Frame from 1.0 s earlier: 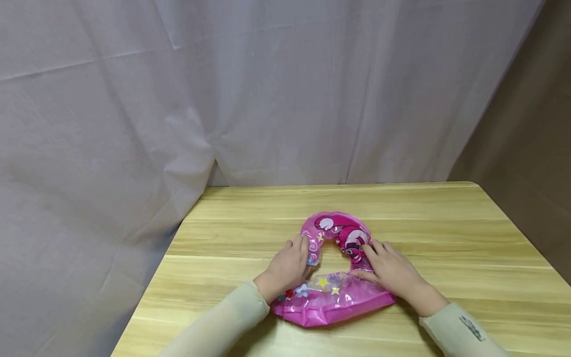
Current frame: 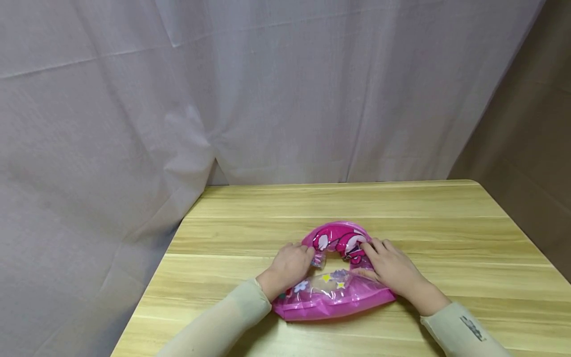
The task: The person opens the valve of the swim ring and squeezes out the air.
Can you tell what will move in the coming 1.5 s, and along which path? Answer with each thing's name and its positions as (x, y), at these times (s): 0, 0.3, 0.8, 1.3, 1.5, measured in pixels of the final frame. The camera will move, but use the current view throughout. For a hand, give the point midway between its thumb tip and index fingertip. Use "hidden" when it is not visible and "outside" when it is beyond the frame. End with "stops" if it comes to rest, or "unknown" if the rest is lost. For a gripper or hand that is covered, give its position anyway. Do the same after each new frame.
left hand: (318, 257) (319, 258) (326, 249) (322, 262) (330, 283)

